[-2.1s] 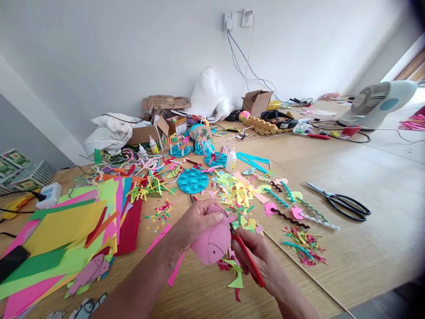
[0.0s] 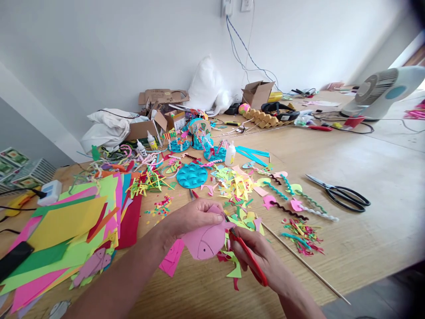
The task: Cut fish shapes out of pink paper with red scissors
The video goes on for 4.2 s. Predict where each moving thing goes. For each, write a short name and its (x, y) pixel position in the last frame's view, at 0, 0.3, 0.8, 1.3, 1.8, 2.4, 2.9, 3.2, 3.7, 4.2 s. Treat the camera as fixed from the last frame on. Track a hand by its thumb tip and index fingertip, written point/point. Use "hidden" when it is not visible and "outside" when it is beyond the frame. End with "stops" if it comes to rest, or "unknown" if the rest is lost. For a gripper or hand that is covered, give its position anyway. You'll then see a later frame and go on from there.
red-handled scissors: (246, 250) (244, 247) (244, 247) (243, 247) (244, 247) (245, 248) (251, 226) (229, 211) (261, 194) (249, 233)
light pink paper fish: (205, 239) (207, 238) (207, 239) (208, 239) (206, 238) (205, 239) (202, 239) (201, 242) (221, 186) (202, 181)
left hand: (228, 221)/(220, 223) (229, 220)/(222, 222) (229, 219)/(221, 221) (229, 219)/(222, 222) (228, 220)/(219, 223) (228, 220)/(220, 224) (225, 225)/(216, 228) (225, 234)/(217, 235) (211, 192)/(220, 199) (210, 194)/(211, 199)
right hand: (229, 239)/(238, 257) (228, 237)/(240, 253) (228, 235)/(240, 252) (229, 235)/(241, 252) (228, 237)/(242, 253) (229, 237)/(242, 254) (236, 227)/(241, 230) (217, 221)/(225, 216) (242, 191)/(249, 191) (233, 222)/(238, 240)

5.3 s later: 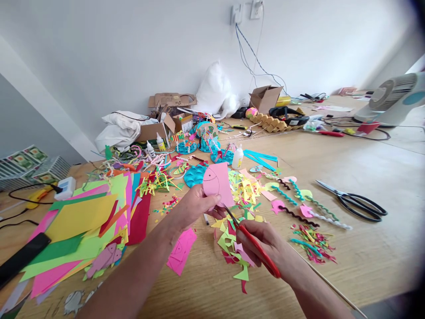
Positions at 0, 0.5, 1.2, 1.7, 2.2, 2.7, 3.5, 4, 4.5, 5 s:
light pink paper fish: (217, 185) (217, 185) (218, 189) (219, 192) (222, 195) (222, 196) (227, 194) stops
left hand: (224, 200)/(226, 204) (224, 201)/(227, 205) (222, 201)/(223, 207) (223, 203)/(223, 210) (224, 206)/(218, 218) (225, 203)/(218, 216) (230, 200)/(225, 205) (238, 202)/(235, 206) (239, 205)/(238, 214) (239, 205)/(238, 213)
right hand: (229, 231)/(246, 249) (230, 230)/(247, 249) (229, 231)/(246, 249) (230, 232)/(245, 251) (230, 233)/(247, 252) (230, 233)/(245, 252) (236, 229)/(234, 245) (241, 226)/(233, 242) stops

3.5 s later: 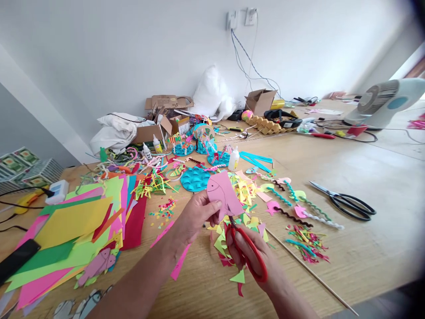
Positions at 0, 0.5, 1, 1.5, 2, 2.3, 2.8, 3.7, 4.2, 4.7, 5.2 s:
red-handled scissors: (243, 243) (245, 244) (245, 244) (246, 244) (248, 244) (249, 246) (250, 246) (250, 246) (251, 247) stops
light pink paper fish: (222, 196) (226, 194) (226, 196) (225, 196) (225, 197) (226, 197) (227, 199) (227, 200) (228, 201) (229, 204) (228, 205)
left hand: (225, 203)/(220, 208) (233, 205)/(230, 208) (234, 207)/(233, 216) (234, 207)/(233, 215) (233, 209)/(233, 216) (235, 210)/(234, 217) (235, 212)/(234, 219) (233, 207)/(231, 214) (235, 207)/(235, 214) (237, 211)/(236, 217) (236, 212)/(234, 215)
right hand: (231, 231)/(229, 248) (236, 228)/(228, 245) (235, 228)/(230, 244) (236, 229)/(232, 245) (236, 231)/(232, 246) (237, 230)/(237, 249) (237, 231)/(240, 250) (237, 230)/(240, 250) (238, 231)/(242, 253) stops

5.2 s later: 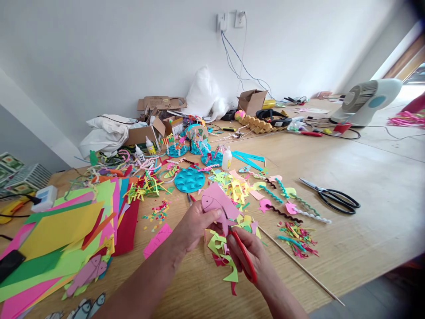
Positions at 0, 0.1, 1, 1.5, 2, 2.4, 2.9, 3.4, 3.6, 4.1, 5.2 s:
light pink paper fish: (218, 205) (218, 205) (219, 210) (219, 214) (220, 214) (219, 214) (219, 217) (220, 219) (220, 221) (218, 223) (219, 225)

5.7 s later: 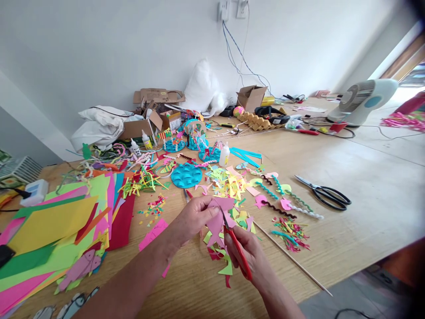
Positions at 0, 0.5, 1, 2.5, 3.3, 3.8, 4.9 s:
red-handled scissors: (236, 244) (236, 242) (235, 242) (234, 243) (234, 244) (235, 249) (240, 256)
light pink paper fish: (216, 222) (214, 221) (215, 225) (212, 233) (210, 237) (207, 239) (193, 239)
left hand: (222, 211)/(223, 212) (222, 208)/(222, 214) (224, 211)/(228, 214) (225, 215)/(216, 223) (225, 217)/(217, 227) (223, 223)/(217, 231) (218, 231)/(205, 237)
right hand: (225, 231)/(231, 250) (222, 230)/(228, 249) (223, 231)/(231, 250) (222, 233)/(231, 252) (222, 233)/(232, 253) (222, 239)/(230, 258) (228, 251)/(234, 268)

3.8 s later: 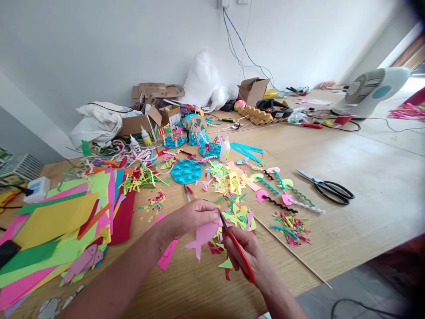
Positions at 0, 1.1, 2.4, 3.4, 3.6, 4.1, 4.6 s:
red-handled scissors: (235, 244) (239, 250) stops
light pink paper fish: (206, 234) (192, 234) stops
left hand: (223, 218)/(216, 226) (218, 226)/(205, 232) (218, 230)/(204, 233) stops
right hand: (222, 234)/(230, 252) (227, 245)/(234, 262) (224, 247)/(235, 262) (227, 247)/(234, 262) (226, 247)/(234, 262) (222, 247)/(238, 261) (221, 248)/(239, 259)

